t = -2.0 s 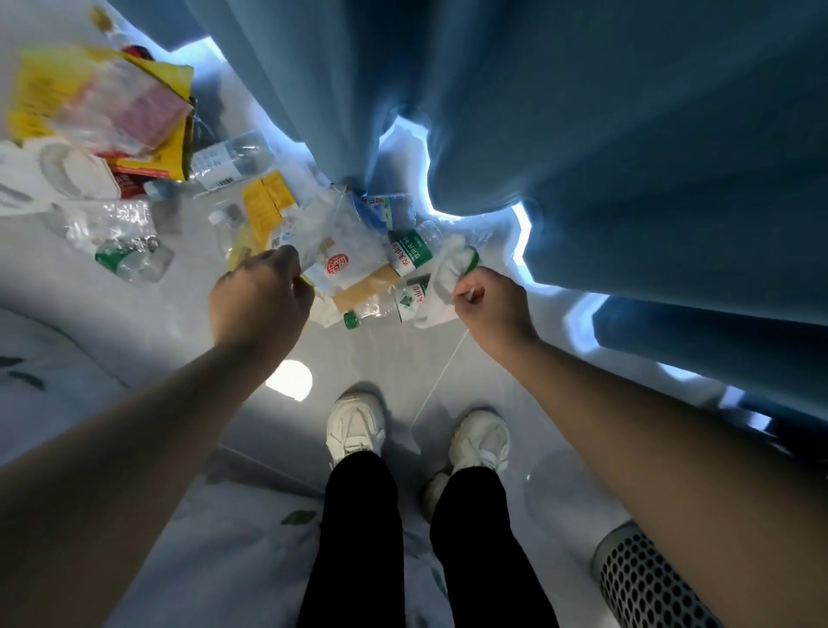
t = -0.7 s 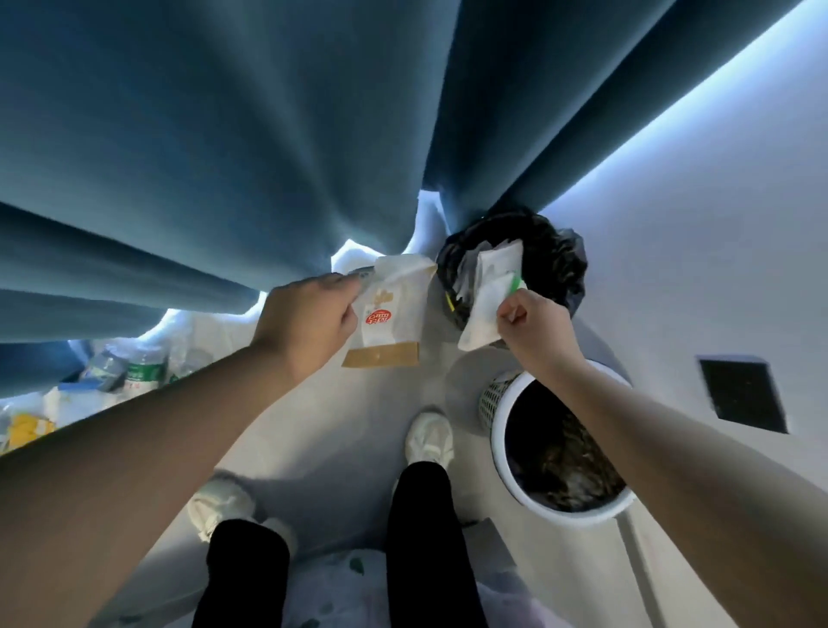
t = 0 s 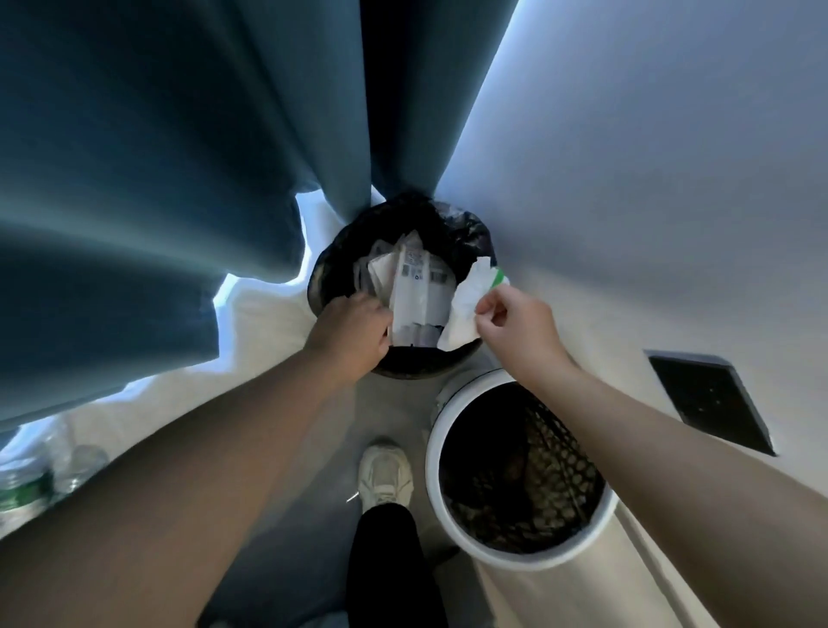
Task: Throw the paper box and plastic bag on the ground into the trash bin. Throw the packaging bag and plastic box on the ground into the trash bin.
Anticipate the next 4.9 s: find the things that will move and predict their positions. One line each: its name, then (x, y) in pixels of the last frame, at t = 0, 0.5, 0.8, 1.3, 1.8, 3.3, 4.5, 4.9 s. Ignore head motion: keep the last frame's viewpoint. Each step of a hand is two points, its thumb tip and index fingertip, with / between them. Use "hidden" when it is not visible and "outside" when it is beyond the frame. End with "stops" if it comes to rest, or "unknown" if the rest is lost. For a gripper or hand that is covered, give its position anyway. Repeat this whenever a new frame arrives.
white wrapper with green stripe: (468, 304) (421, 291) (423, 292) (436, 297) stops
left hand: (385, 332)/(380, 326) (320, 340)/(331, 311) (325, 321)/(331, 318) (268, 344)/(285, 343) (343, 332)/(336, 354) (210, 475)/(180, 427) outside outside
right hand: (485, 317)/(477, 316) (435, 316)/(427, 304) (397, 337)/(398, 317) (396, 342)/(401, 315) (395, 349)/(398, 322) (277, 440)/(279, 386) (15, 577)/outside (40, 530)/(31, 512)

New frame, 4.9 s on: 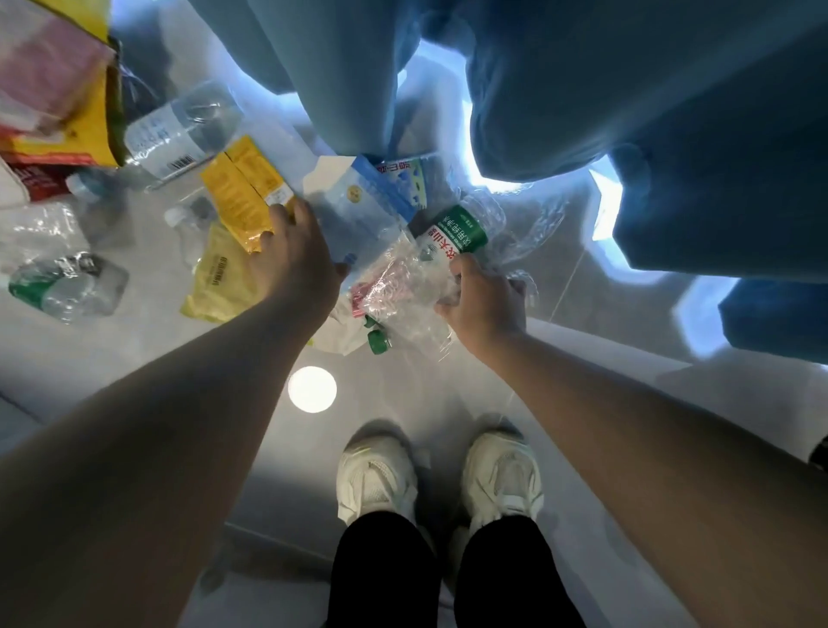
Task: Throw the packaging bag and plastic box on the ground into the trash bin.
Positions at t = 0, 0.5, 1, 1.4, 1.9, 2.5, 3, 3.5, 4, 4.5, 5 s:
blue and white pouch: (358, 218) (364, 204) (356, 225) (389, 317) (779, 584) outside outside stops
clear plastic bag with white lettering: (406, 293) (418, 291) (448, 288) (542, 349) outside outside outside outside stops
left hand: (348, 264)/(300, 206) (370, 255)/(310, 207) (326, 236)/(312, 239) (358, 349)/(334, 362) outside outside outside outside outside (511, 554)/(432, 402) (364, 302)/(308, 232)
right hand: (445, 295)/(456, 268) (457, 290)/(459, 278) (490, 295)/(490, 300) (587, 380)/(604, 392) outside outside outside outside outside (735, 523)/(777, 394) (523, 298)/(535, 235)

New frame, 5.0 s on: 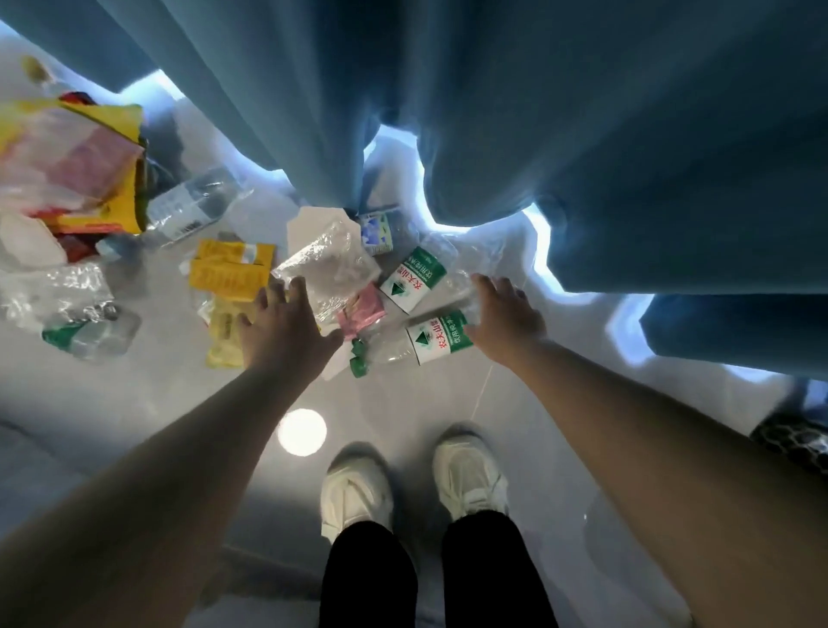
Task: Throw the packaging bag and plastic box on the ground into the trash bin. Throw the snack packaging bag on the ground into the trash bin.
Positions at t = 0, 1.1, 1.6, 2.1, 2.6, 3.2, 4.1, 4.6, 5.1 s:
shiny translucent plastic bag: (329, 268) (352, 306) (539, 427) outside outside outside outside hidden hidden
small crumpled clear plastic wrapper: (481, 258) (534, 323) (682, 450) outside outside outside outside hidden hidden
left hand: (341, 331)/(295, 279) (319, 328)/(306, 338) (513, 493)/(483, 556) outside outside outside (579, 530)/(543, 423) (296, 475)/(243, 376) (269, 340)/(219, 294)
right hand: (468, 323)/(475, 273) (557, 341)/(552, 337) (739, 499)/(748, 495) outside outside outside (704, 527)/(737, 423) (424, 457)/(468, 358) (361, 317)/(389, 295)

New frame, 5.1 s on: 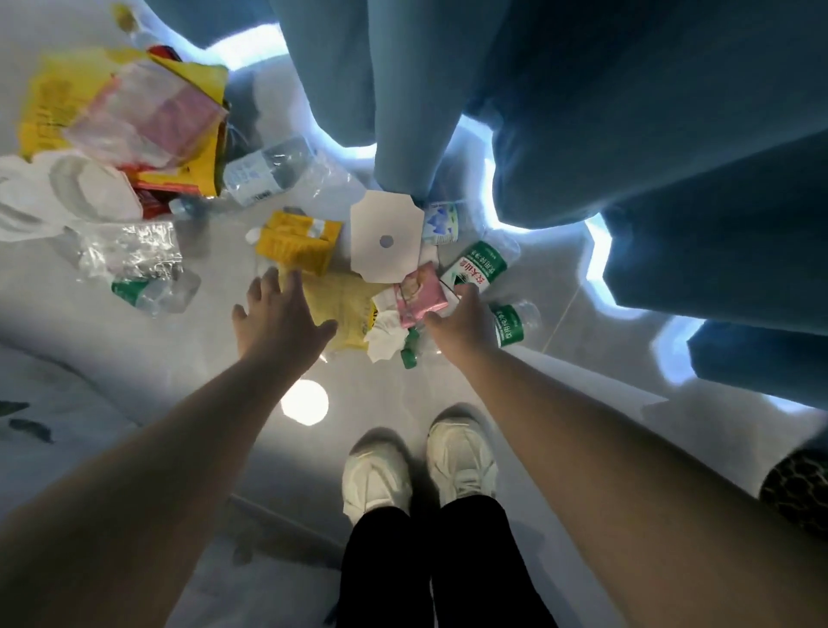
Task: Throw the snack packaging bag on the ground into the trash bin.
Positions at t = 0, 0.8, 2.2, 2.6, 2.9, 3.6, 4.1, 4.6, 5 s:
yellow-orange panda snack packet: (299, 242) (281, 219) (395, 332) (353, 327) (338, 330) (330, 325) (295, 366) (337, 549) outside
pink snack wrapper: (419, 295) (432, 284) (390, 223) (335, 230) (328, 239) (327, 242) (368, 258) (610, 427) outside
white cardboard piece with hole: (386, 238) (386, 238) (386, 238) (386, 238) (300, 215) (297, 216) (336, 220) (606, 353) outside
crumpled white tissue: (386, 333) (386, 333) (389, 287) (354, 285) (336, 285) (334, 281) (324, 319) (490, 533) outside
left hand: (336, 320)/(292, 269) (252, 233)/(258, 224) (362, 320)/(370, 320) (330, 313)/(337, 314) (308, 317)/(315, 320) (299, 312)/(306, 311) (250, 357)/(259, 351) (311, 555)/(326, 508) outside
right hand: (427, 309)/(454, 289) (456, 280)/(451, 284) (415, 220)/(420, 223) (352, 214)/(354, 215) (340, 218)/(349, 220) (332, 218)/(340, 214) (374, 238)/(384, 233) (712, 486)/(693, 472) outside

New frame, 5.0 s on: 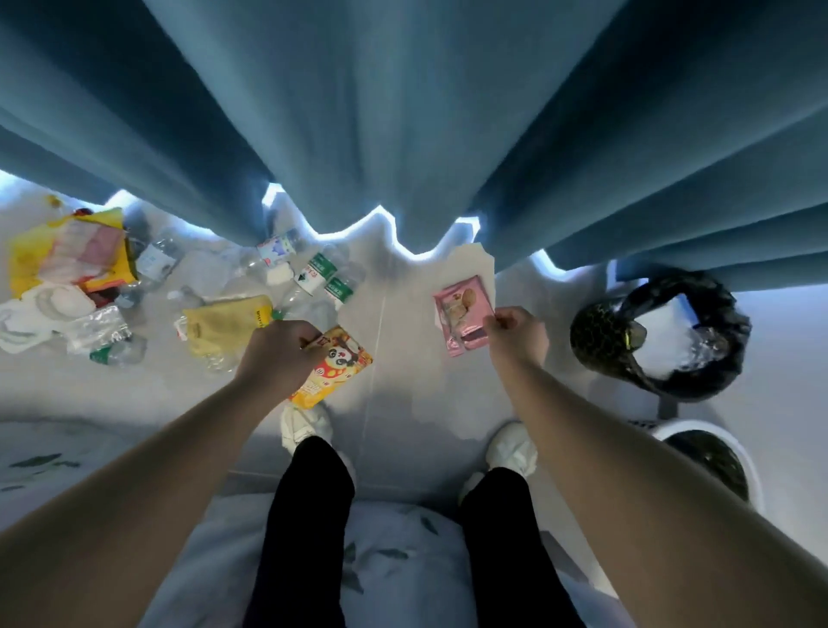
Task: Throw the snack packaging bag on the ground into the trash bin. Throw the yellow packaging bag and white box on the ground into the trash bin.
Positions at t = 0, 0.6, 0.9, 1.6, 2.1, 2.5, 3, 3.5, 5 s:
yellow-orange panda snack packet: (331, 366) (647, 372) (702, 346) (652, 339) stops
pink snack wrapper: (464, 315) (711, 392) (727, 392) (671, 360) stops
white cardboard piece with hole: (466, 274) (743, 364) (759, 364) (692, 337) stops
crumpled white tissue: (421, 329) (671, 320) (777, 316) hidden hidden hidden hidden hidden hidden
yellow WAITU packaging bag: (228, 325) (228, 325) (228, 325) (228, 325) (228, 325) (228, 325) (228, 325) (228, 325) (192, 330)
left hand: (323, 344)/(321, 344) (686, 359)/(688, 356) (744, 332)/(742, 330) (663, 334)/(661, 303) (616, 350)/(615, 290) (448, 353)/(429, 293) (226, 374)/(180, 323) (170, 360)/(131, 321) (163, 321)/(161, 324)
right hand: (494, 318)/(492, 316) (768, 409)/(761, 407) (782, 406)/(780, 407) (712, 362)/(740, 350) (663, 359)/(697, 321) (500, 348)/(519, 293) (306, 343)/(305, 283) (250, 324)/(245, 270) (266, 330)/(279, 313)

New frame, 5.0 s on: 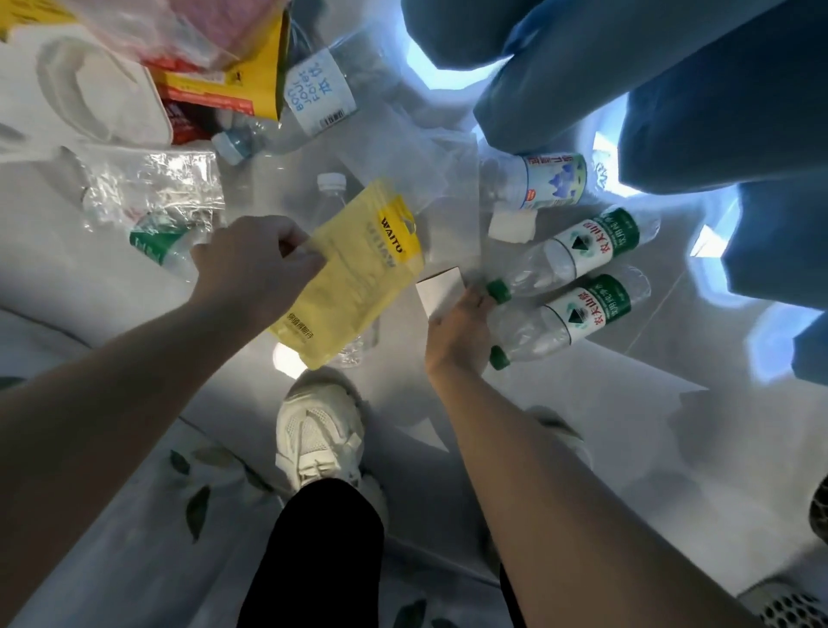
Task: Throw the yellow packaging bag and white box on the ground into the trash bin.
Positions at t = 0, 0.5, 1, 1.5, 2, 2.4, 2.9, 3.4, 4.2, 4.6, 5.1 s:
yellow WAITU packaging bag: (349, 274) (333, 267) (333, 268) (351, 275) (382, 313) (580, 459) outside outside outside stops
small flat white box: (440, 293) (439, 310) (486, 267) (481, 271) (536, 299) outside outside outside outside outside outside
left hand: (320, 247)/(312, 251) (290, 244)/(280, 252) (292, 238)/(279, 256) (322, 252)/(313, 262) (345, 301)/(341, 320) unknown
right hand: (447, 312)/(477, 290) (443, 313)/(453, 314) (487, 251)/(497, 245) (500, 258)/(495, 241) (550, 295)/(561, 263) outside outside outside outside outside outside

